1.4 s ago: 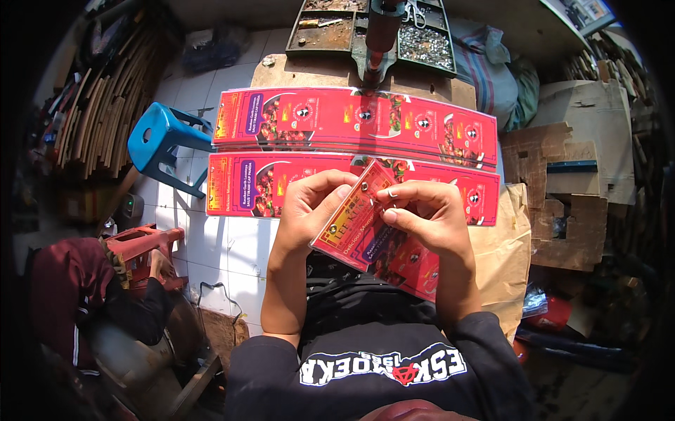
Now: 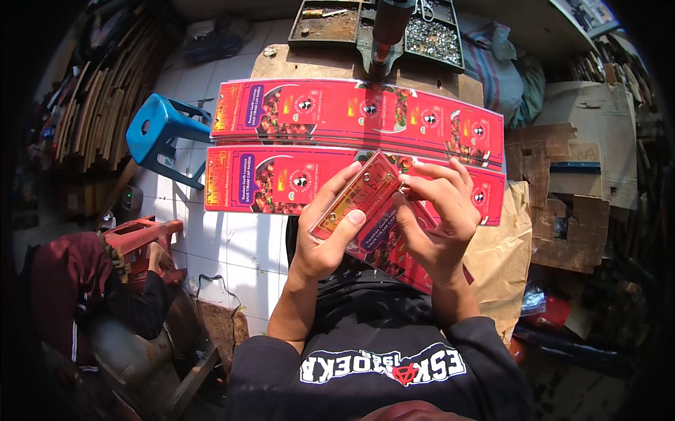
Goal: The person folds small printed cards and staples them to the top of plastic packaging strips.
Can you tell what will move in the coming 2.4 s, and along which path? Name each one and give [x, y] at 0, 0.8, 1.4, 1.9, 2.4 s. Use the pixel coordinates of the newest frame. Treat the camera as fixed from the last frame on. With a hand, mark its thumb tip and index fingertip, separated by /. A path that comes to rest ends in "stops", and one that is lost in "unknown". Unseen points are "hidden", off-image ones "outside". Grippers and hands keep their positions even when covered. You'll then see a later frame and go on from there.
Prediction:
left hand: [360, 214]/[355, 167] [358, 220]/[346, 179] [296, 196]/[356, 161] [368, 196]/[357, 172] [349, 186]/[342, 175]
right hand: [400, 199]/[402, 181] [384, 191]/[382, 175] [385, 187]/[382, 171] [383, 188]/[380, 172] [380, 187]/[376, 170]

